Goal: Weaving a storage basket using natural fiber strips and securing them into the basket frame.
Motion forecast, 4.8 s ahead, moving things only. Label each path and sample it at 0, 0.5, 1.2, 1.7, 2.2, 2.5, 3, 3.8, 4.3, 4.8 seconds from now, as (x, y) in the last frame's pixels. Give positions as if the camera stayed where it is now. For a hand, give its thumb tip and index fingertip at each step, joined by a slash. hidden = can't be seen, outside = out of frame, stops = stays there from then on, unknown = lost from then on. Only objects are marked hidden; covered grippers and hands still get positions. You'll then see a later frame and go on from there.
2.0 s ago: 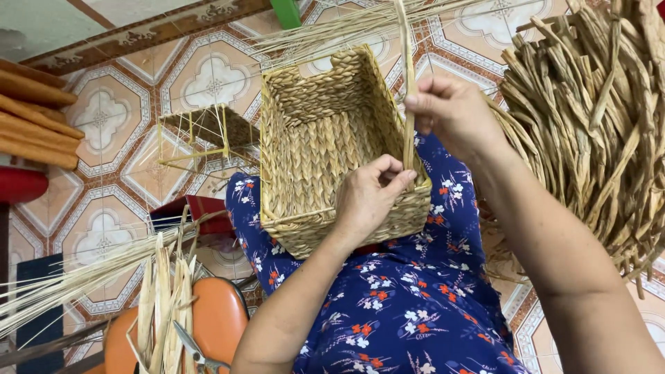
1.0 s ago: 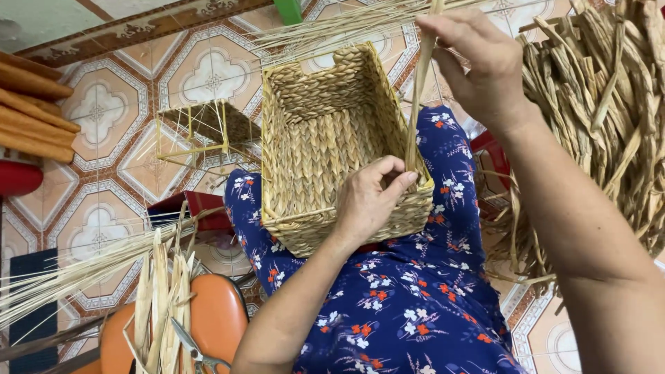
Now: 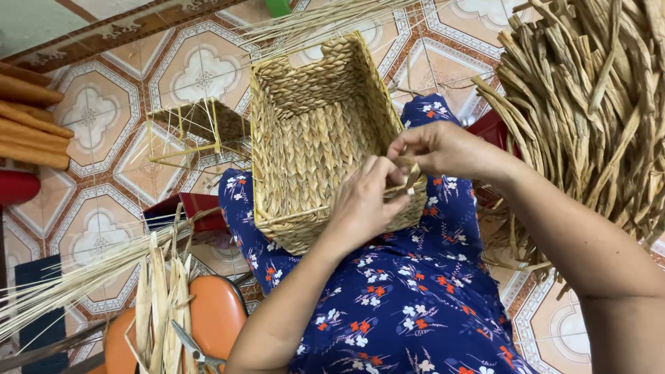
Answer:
flat dried fiber strip: (412, 172) (401, 162) (448, 256) (452, 126) (432, 119) (437, 134) (456, 132) (442, 136) (424, 158) (416, 155)
left hand: (406, 193)/(389, 176) (402, 178)/(393, 186) (405, 178)/(391, 182) (404, 192)/(404, 181) (412, 187)/(400, 179) (415, 186)/(404, 176) (426, 174)/(418, 170) (414, 192)/(403, 184) (404, 192)/(393, 172) (415, 178)/(404, 177)
right hand: (399, 163)/(390, 164) (419, 199)/(416, 183) (428, 219)/(416, 205) (450, 123)/(442, 114) (436, 94)/(426, 78) (440, 95)/(428, 92) (469, 49)/(462, 34) (433, 107)/(421, 98) (399, 145)/(398, 143) (431, 174)/(421, 153)

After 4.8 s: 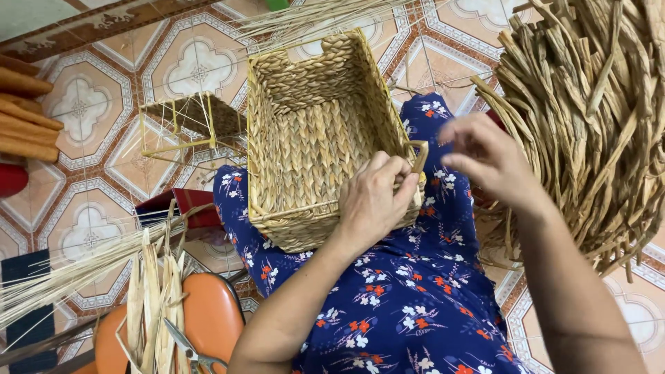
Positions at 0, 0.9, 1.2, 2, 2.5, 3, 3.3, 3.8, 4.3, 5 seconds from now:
flat dried fiber strip: (421, 154) (467, 135) (441, 119) (414, 171) (426, 191) (424, 183) (422, 183) (425, 190) (419, 168) (490, 198)
left hand: (419, 177)/(408, 176) (424, 194)/(411, 183) (420, 184)/(408, 180) (404, 194)/(394, 175) (413, 204)/(402, 175) (412, 191)/(401, 182) (409, 196)/(401, 185) (409, 203)/(402, 177) (422, 180)/(409, 176) (412, 174)/(398, 168)
right hand: (435, 174)/(425, 152) (541, 77)/(557, 69) (450, 84)/(437, 71) (398, 147)/(393, 148) (405, 170)/(402, 169) (407, 161)/(403, 162) (406, 166)/(403, 162) (402, 177)/(403, 173) (432, 173)/(421, 160) (548, 206)/(552, 210)

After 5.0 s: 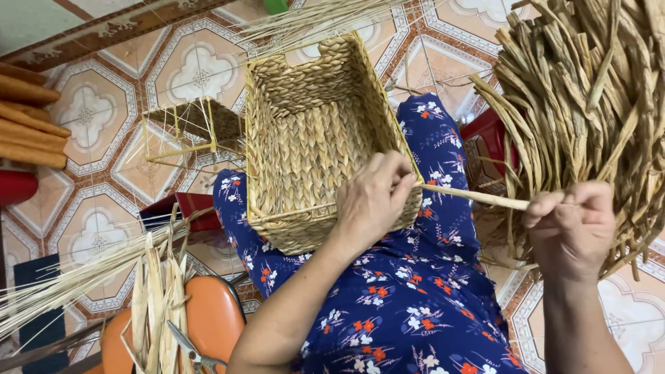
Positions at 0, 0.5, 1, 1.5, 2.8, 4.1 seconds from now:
woven rectangular basket: (325, 144) (324, 145) (293, 150) (293, 191) (310, 159) (314, 153)
flat dried fiber strip: (488, 198) (491, 178) (369, 119) (283, 150) (233, 163) (230, 193)
left hand: (409, 177)/(396, 171) (401, 194)/(404, 185) (366, 191)/(365, 190) (223, 217)/(246, 211) (232, 209)/(225, 199) (231, 220)/(212, 209)
right hand: (548, 205)/(553, 209) (459, 176)/(439, 178) (358, 136)/(350, 144) (263, 168)/(278, 179) (238, 153)/(218, 144) (241, 189)/(237, 186)

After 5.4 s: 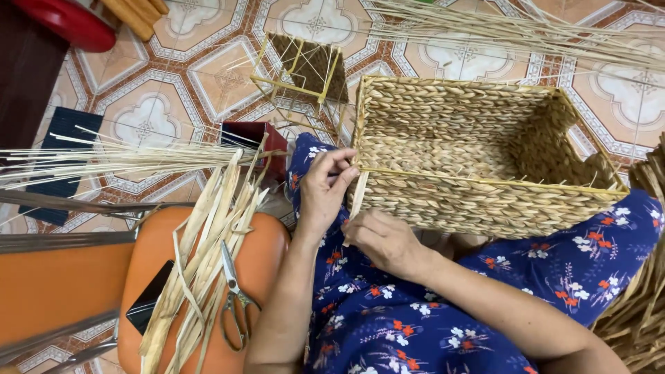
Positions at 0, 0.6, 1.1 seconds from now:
flat dried fiber strip: (359, 194) (371, 180) (370, 140)
right hand: (353, 243)/(351, 239) (379, 196)/(380, 194) (377, 131)/(364, 119)

